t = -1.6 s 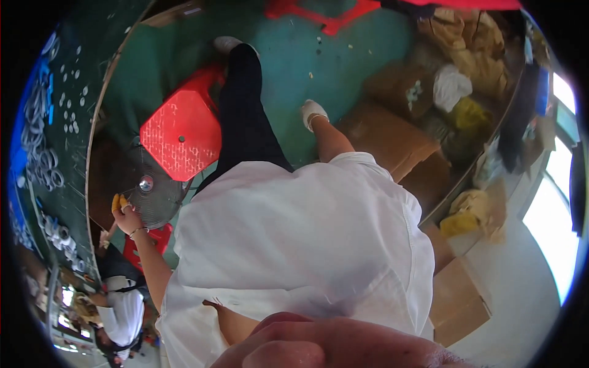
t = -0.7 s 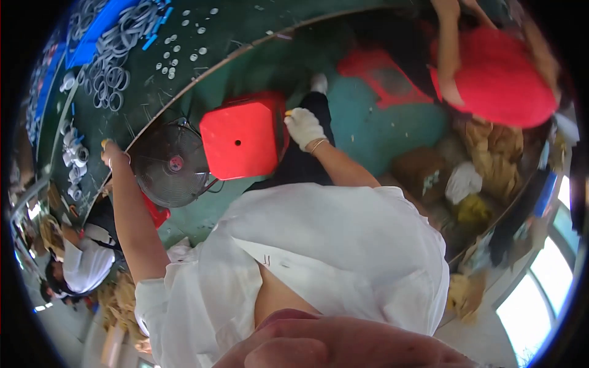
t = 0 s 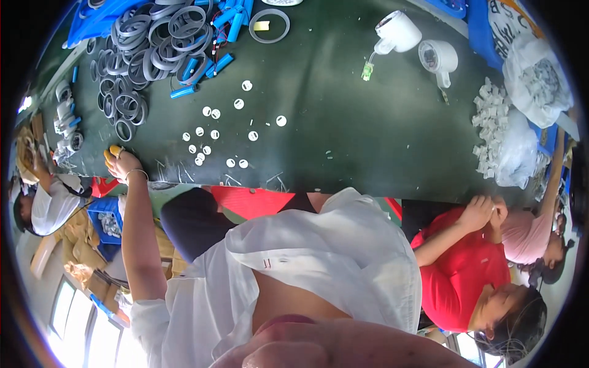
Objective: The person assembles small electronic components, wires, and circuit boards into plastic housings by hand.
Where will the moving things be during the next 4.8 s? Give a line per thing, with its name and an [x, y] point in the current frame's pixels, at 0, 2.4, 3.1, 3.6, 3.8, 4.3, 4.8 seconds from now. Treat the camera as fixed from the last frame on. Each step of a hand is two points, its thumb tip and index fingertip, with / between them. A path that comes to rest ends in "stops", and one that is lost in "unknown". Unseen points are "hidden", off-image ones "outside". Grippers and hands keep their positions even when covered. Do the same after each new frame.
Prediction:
white plastic housing with wired circuit board: [398, 32] [398, 32] [398, 32] [398, 32] [398, 32] [391, 36] [163, 137]
left hand: [114, 152]/[103, 156] [96, 135]/[92, 122] [111, 44]/[111, 36] [103, 116]/[96, 101] [132, 151]/[127, 136] [162, 152]/[164, 128] [150, 147]/[163, 117]
right hand: [424, 192]/[423, 176] outside [291, 46]/[313, 54] [285, 61]/[305, 49] [360, 49]/[384, 45] [383, 37]/[398, 40] [191, 127]/[198, 109]

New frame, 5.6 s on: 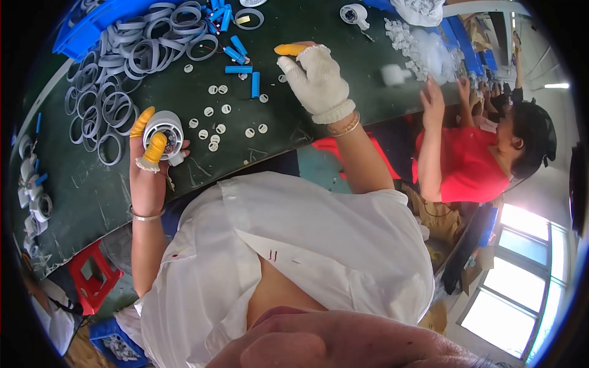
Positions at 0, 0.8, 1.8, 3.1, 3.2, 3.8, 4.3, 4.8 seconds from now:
white plastic housing with wired circuit board: [163, 134] [179, 156] [177, 146] [183, 129] [183, 129] [202, 143] [224, 109] [181, 160]
gray plastic ring: hidden [215, 114] [206, 123] [193, 146] [192, 148] [207, 153] [238, 110] [194, 160]
left hand: [157, 137]/[154, 113] [191, 166]/[180, 131] [191, 166]/[179, 121] [208, 165]/[173, 114] [208, 166]/[173, 115] [223, 174]/[197, 126] [194, 183]/[165, 118] [154, 142]/[148, 120]
right hand: [282, 67]/[293, 68] [245, 103]/[231, 101] [232, 149]/[222, 134] [216, 149]/[210, 130] [216, 150]/[209, 131] [206, 155]/[210, 128] [231, 81]/[216, 86] [253, 67]/[262, 62]

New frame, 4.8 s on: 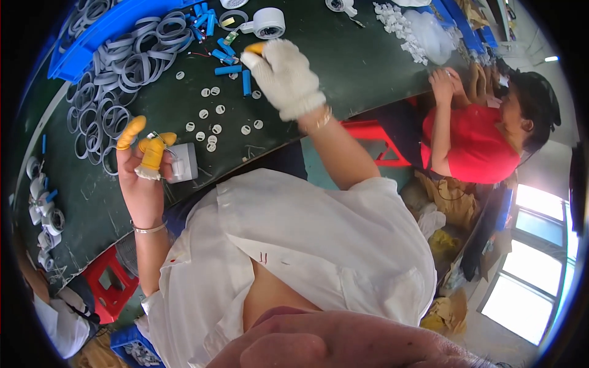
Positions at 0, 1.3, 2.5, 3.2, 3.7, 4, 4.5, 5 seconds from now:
white plastic housing with wired circuit board: [180, 163] [194, 148] [198, 156] [206, 158] [202, 159] [194, 161] [146, 165] [52, 194]
white plastic housing with wired circuit board: hidden hidden hidden hidden [303, 14] [303, 14] [303, 14] [257, 77]
gray plastic ring: [193, 161] [200, 149] [211, 154] hidden hidden hidden [148, 150] [51, 184]
blue battery with wires: [227, 70] hidden hidden hidden hidden hidden [154, 151] [48, 172]
left hand: [153, 148]/[146, 128] [179, 136]/[177, 120] [174, 132]/[178, 113] [180, 144]/[182, 129] [179, 141]/[176, 127] [181, 144]/[169, 131] [98, 177]/[90, 165] [78, 165]/[62, 154]
right hand: [242, 65]/[251, 59] [206, 136]/[207, 118] [207, 134]/[212, 122] [204, 139]/[211, 122] [202, 139]/[210, 129] [201, 148]/[201, 134] [193, 145]/[191, 111] outside

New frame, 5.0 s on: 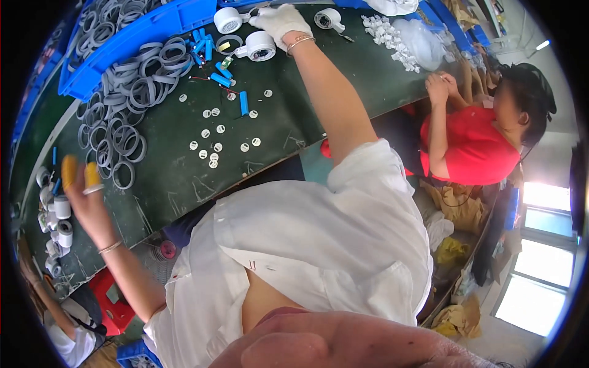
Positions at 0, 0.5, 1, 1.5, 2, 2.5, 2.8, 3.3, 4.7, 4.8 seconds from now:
white plastic housing with wired circuit board: [249, 97] [216, 170] [171, 169] [150, 129] [179, 160] [188, 193] [172, 151] [175, 152] [186, 173] [180, 179]
gray plastic ring: hidden hidden hidden [208, 93] [213, 109] [209, 170] [185, 161] [184, 168] [204, 174] [195, 180]
left hand: [87, 179]/[71, 168] [205, 172]/[215, 139] [172, 171]/[170, 149] [152, 132]/[151, 116] [195, 177]/[181, 145] [197, 202]/[194, 168] [167, 167]/[172, 140] [203, 184]/[172, 143] [158, 178]/[158, 162] [155, 172]/[153, 155]
right hand: [263, 19]/[269, 14] [221, 160]/[221, 142] [185, 102]/[185, 88] [236, 97]/[231, 96] [238, 122]/[235, 117] [230, 167]/[217, 161] [208, 159]/[199, 156] [203, 162]/[196, 150] [208, 125]/[216, 120] [222, 117]/[241, 103]

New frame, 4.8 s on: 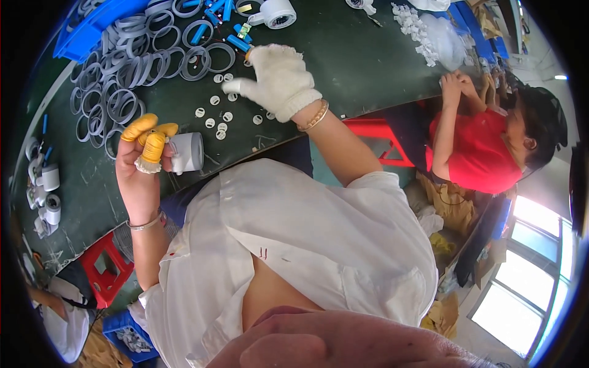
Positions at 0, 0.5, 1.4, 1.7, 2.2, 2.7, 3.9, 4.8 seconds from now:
white plastic housing with wired circuit board: [186, 153] [182, 144] [200, 136] [191, 141] [197, 147] [206, 151] [160, 148] [31, 190]
white plastic housing with wired circuit board: [278, 13] [278, 13] [278, 13] [278, 13] [278, 13] [278, 13] [278, 13] [261, 12]
gray plastic ring: [199, 152] [193, 137] [197, 140] [199, 141] hidden hidden [163, 135] hidden
blue battery with wires: hidden hidden hidden hidden hidden hidden [167, 129] [38, 166]
left hand: [154, 140]/[153, 121] [151, 135]/[149, 114] [196, 133]/[198, 116] [189, 127]/[187, 109] [182, 133]/[180, 116] [186, 137]/[187, 126] [107, 164]/[96, 152] [173, 135]/[161, 113]
right hand: [235, 84]/[257, 71] [262, 83]/[277, 74] [214, 129]/[217, 116] [209, 124]/[216, 110] [207, 130]/[214, 116] [215, 136]/[218, 119] [214, 105]/[217, 89] [258, 17]/[276, 1]

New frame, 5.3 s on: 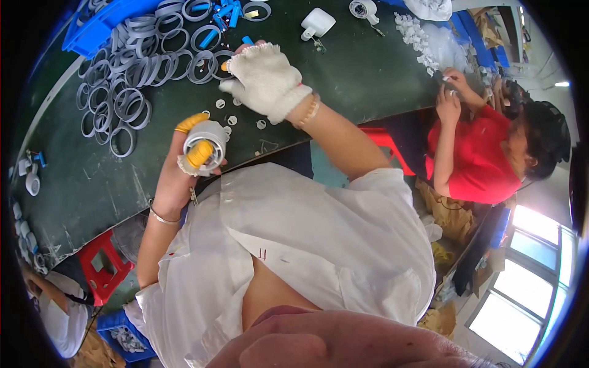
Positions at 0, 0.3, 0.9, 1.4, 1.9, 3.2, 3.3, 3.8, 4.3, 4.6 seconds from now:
white plastic housing with wired circuit board: [205, 144] [189, 158] [192, 154] [184, 146] [185, 115] [192, 115] [192, 116] [206, 124] [232, 104] [220, 128]
gray plastic ring: [224, 65] [230, 101] [208, 118] [202, 117] [193, 122] [196, 127] [196, 129] [210, 133] [244, 103] [230, 128]
left hand: [209, 147]/[206, 120] [206, 169]/[191, 129] [201, 164]/[198, 131] [187, 161]/[191, 128] [169, 137]/[176, 99] [212, 145]/[181, 103] [213, 148]/[182, 104] [225, 155]/[195, 109] [197, 184]/[169, 108] [198, 158]/[192, 137]
right hand: [229, 89]/[236, 78] [263, 96]/[252, 95] [237, 129]/[249, 122] [244, 101]/[234, 91] [218, 131]/[215, 119] [219, 131]/[222, 112] [219, 131]/[222, 113] [218, 121]/[220, 98] [247, 63]/[226, 82] [223, 90]/[213, 106]

